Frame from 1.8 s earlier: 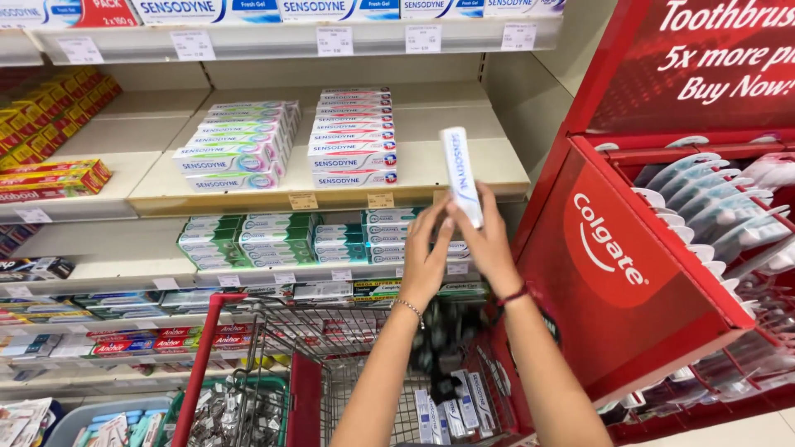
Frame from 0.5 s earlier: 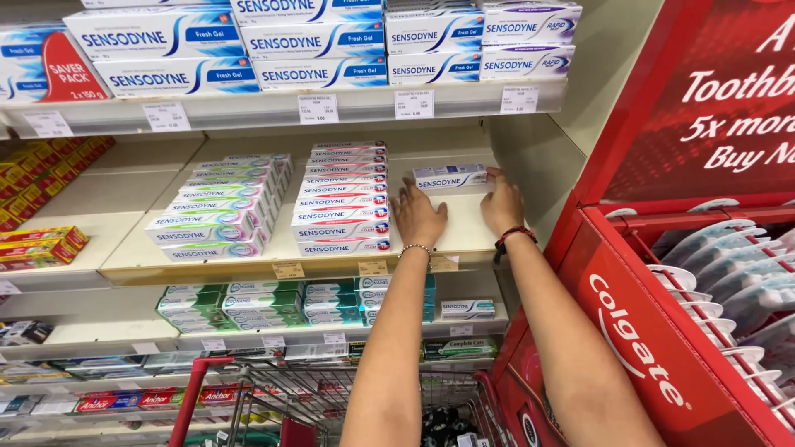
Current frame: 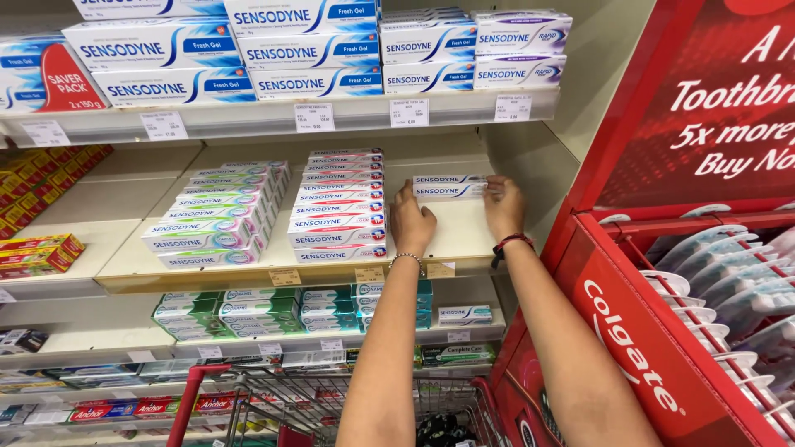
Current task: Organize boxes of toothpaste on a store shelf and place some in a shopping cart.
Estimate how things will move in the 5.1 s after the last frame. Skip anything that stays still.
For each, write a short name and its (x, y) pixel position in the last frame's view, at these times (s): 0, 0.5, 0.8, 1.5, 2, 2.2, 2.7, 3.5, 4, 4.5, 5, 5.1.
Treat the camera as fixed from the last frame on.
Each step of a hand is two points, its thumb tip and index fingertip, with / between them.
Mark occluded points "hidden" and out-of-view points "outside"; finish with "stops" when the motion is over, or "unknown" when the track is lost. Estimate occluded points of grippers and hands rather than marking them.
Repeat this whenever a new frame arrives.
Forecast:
white Sensodyne toothpaste box: (450, 186) (449, 184) (446, 182) (447, 182) (436, 195) stops
black patterned cloth: (441, 431) (441, 431) (441, 431) (441, 431) (441, 431) (441, 431) outside outside outside outside outside outside
left hand: (424, 208)/(406, 177) (446, 214)/(410, 182) (446, 209)/(415, 186) (445, 208)/(414, 186) (433, 306)/(442, 286) (388, 408)/(388, 386) outside outside outside outside outside outside
right hand: (485, 191)/(489, 178) (485, 203)/(485, 175) (480, 203)/(478, 176) (480, 204)/(478, 177) (460, 275)/(455, 265) (424, 396)/(416, 390) outside outside outside outside outside outside

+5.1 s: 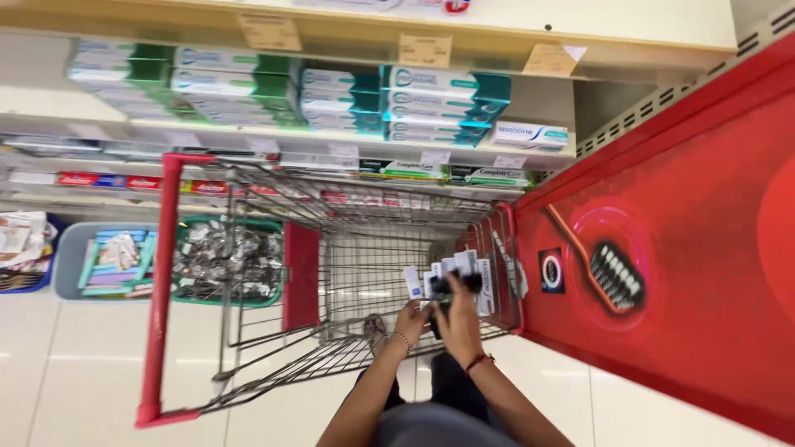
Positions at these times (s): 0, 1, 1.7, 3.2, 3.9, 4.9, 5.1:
white Sensodyne toothpaste box: (430, 288) (372, 282) (382, 324) (406, 285) (400, 218) outside outside
black patterned cloth: (452, 291) (389, 324) (377, 306) (421, 243) (374, 341) hidden hidden
left hand: (430, 306)/(428, 302) (363, 247)/(373, 235) (388, 254)/(416, 262) (389, 252)/(423, 269) (395, 223)/(382, 197) outside outside
right hand: (440, 300)/(460, 273) (386, 318)/(400, 278) (380, 288)/(392, 250) (422, 242)/(436, 212) (467, 222)/(439, 223) outside outside

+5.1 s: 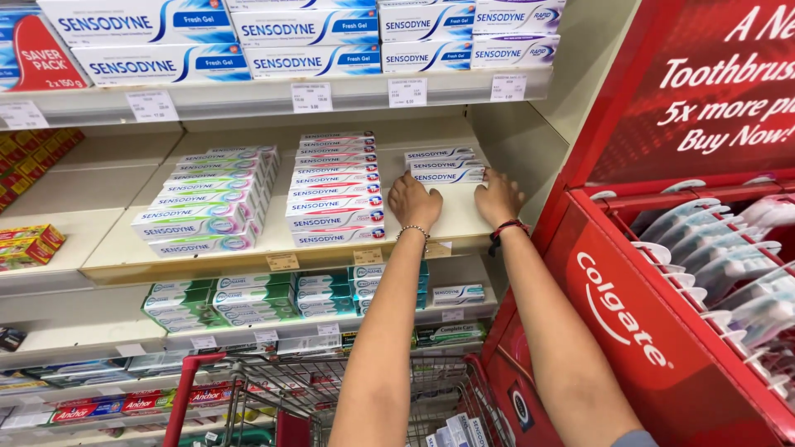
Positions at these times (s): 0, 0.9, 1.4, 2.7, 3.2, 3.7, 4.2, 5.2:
white Sensodyne toothpaste box: (447, 171) (439, 172) (440, 192) stops
white Sensodyne toothpaste box: hidden hidden hidden hidden hidden hidden (441, 438) outside
black patterned cloth: hidden hidden hidden outside outside outside outside (389, 445)
left hand: (434, 192)/(406, 175) (427, 190)/(394, 173) (429, 251)/(436, 228) outside outside outside/(446, 424) outside/(436, 432) outside
right hand: (482, 189)/(487, 169) (477, 187)/(490, 164) (460, 240)/(453, 221) outside outside outside outside outside/(400, 434)

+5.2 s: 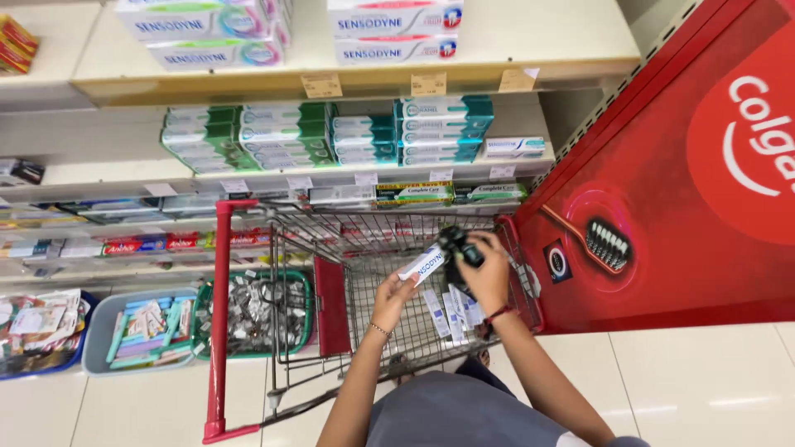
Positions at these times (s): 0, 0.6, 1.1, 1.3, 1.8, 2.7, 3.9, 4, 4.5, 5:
white Sensodyne toothpaste box: (422, 266) (428, 234) (415, 249) (395, 254) (405, 228) (396, 259) (625, 1) outside outside outside
black patterned cloth: (458, 252) (409, 280) (462, 252) (425, 273) (408, 270) (430, 242) (496, 288) stops
left hand: (415, 276)/(416, 266) (386, 253)/(403, 265) (381, 245)/(401, 259) (381, 238)/(383, 243) (386, 249)/(404, 244) (380, 249)/(396, 262) (572, 30)/outside outside outside outside
right hand: (459, 261)/(464, 245) (418, 291)/(416, 272) (450, 250)/(458, 230) (422, 281)/(437, 244) (404, 281)/(413, 251) (416, 242)/(429, 227) (661, 29)/outside outside outside outside

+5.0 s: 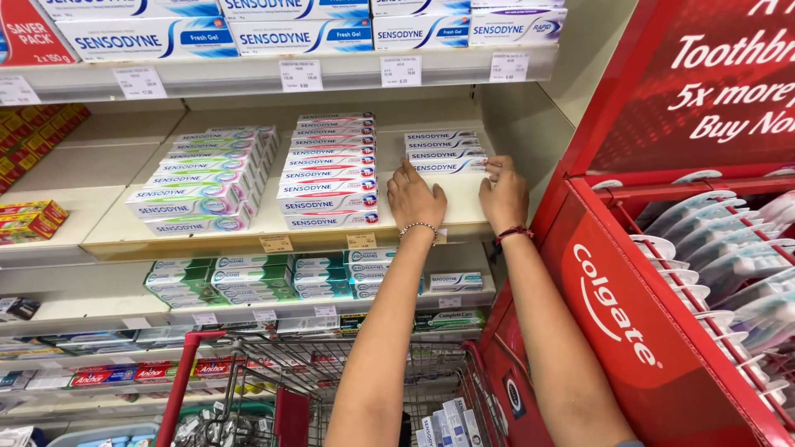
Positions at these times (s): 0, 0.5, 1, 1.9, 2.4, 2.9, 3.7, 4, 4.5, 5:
white Sensodyne toothpaste box: (447, 163) (444, 159) (414, 229) stops
white Sensodyne toothpaste box: hidden hidden hidden hidden hidden hidden (434, 441) outside outside (380, 429)
black patterned cloth: (405, 431) (405, 431) (405, 431) outside outside (446, 436) (454, 421) (449, 419) (397, 445) (358, 441)
left hand: (435, 188)/(401, 159) (430, 187)/(400, 160) (442, 221)/(418, 186) outside outside (427, 437)/outside (430, 436)/(431, 419) outside/(429, 443) outside/(391, 438) (386, 440)/(386, 414)
right hand: (487, 180)/(491, 162) (486, 177)/(483, 160) (472, 204)/(473, 184) outside outside outside/(440, 427) (450, 442)/(453, 411) (445, 442)/(449, 409) outside/(394, 429) (363, 446)/(363, 415)

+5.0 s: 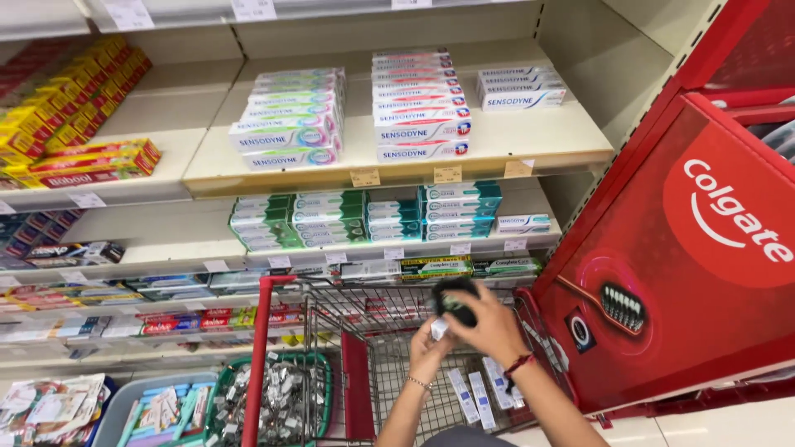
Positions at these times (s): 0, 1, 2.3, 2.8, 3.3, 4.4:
white Sensodyne toothpaste box: (440, 327) (451, 280) (451, 318) (403, 303) (415, 327) (550, 92)
black patterned cloth: (456, 300) (441, 307) (484, 289) (428, 325) (453, 334) (476, 363)
left hand: (447, 336)/(445, 314) (425, 315)/(441, 318) (425, 310)/(444, 314) (413, 312)/(425, 307) (406, 333)/(411, 323) (514, 99)/(504, 77)
right hand: (444, 322)/(442, 296) (435, 331)/(428, 303) (475, 276)/(479, 264) (422, 346)/(415, 315) (441, 330)/(448, 306) (585, 100)/(608, 77)

